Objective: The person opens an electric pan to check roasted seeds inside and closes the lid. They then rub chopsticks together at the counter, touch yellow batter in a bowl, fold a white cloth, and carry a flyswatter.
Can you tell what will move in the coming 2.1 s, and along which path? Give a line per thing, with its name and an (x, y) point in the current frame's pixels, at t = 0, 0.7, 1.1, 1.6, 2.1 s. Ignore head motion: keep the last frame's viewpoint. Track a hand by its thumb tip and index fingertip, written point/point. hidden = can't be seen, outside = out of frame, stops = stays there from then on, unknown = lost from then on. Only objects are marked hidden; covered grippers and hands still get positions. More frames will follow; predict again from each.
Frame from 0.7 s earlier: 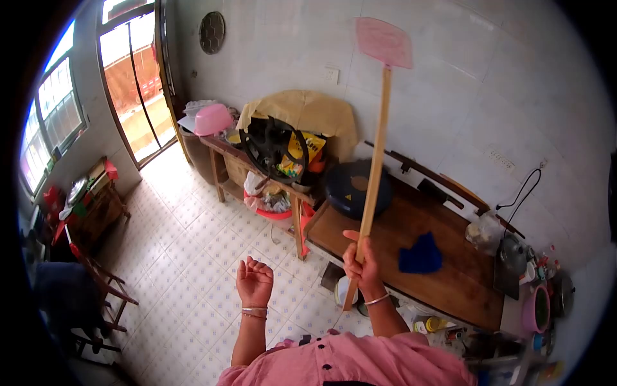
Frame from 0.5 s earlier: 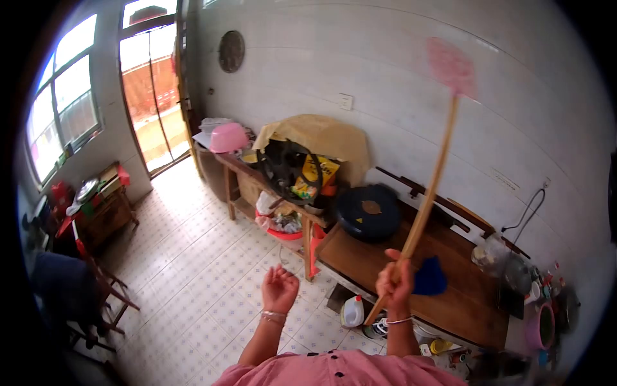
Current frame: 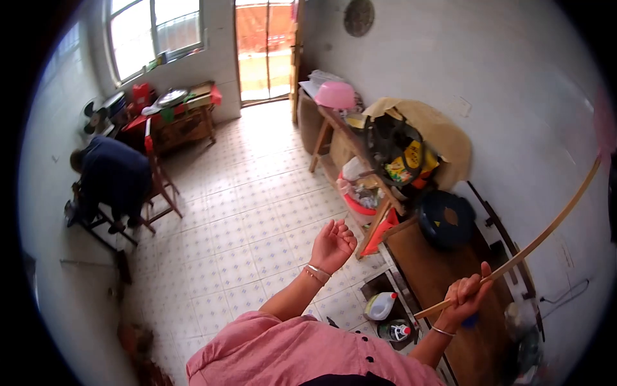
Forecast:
pink flyswatter with wooden handle: (540, 238) (322, 167) (264, 159) (258, 97) (230, 82)
left hand: (333, 220)/(340, 222) (236, 226)/(241, 226) (223, 205)/(227, 203) (211, 144)/(215, 142) (189, 137)/(192, 133)
right hand: (493, 284)/(486, 261) (333, 224)/(315, 225) (283, 228)/(272, 228) (269, 133)/(263, 140) (239, 104)/(234, 109)

